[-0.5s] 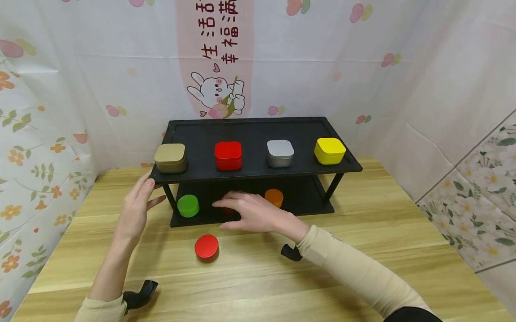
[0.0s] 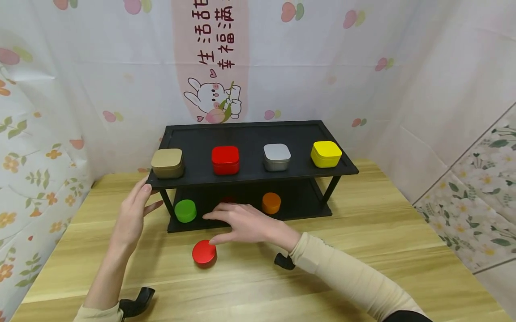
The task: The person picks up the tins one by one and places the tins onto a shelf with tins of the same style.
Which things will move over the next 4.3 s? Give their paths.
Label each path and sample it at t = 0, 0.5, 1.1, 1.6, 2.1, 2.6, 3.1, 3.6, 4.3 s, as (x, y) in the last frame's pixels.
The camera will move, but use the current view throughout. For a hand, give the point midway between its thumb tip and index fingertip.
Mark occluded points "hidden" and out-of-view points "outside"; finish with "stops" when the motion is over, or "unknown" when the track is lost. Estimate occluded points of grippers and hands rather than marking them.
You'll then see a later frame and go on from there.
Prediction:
round red tin: (204, 254) (204, 254) (204, 254) (204, 254) (205, 256) (207, 254) (217, 248) (232, 236) (254, 218)
right hand: (209, 231) (205, 240) (201, 248) (200, 254) (200, 257) (202, 257) (212, 250) (228, 237) (250, 220)

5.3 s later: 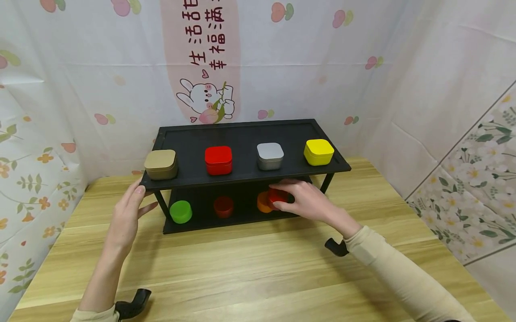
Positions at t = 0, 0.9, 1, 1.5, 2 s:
round red tin: (278, 199) (299, 195) (300, 195) (303, 197) (304, 198)
right hand: (274, 197) (296, 191) (297, 191) (300, 194) (302, 195)

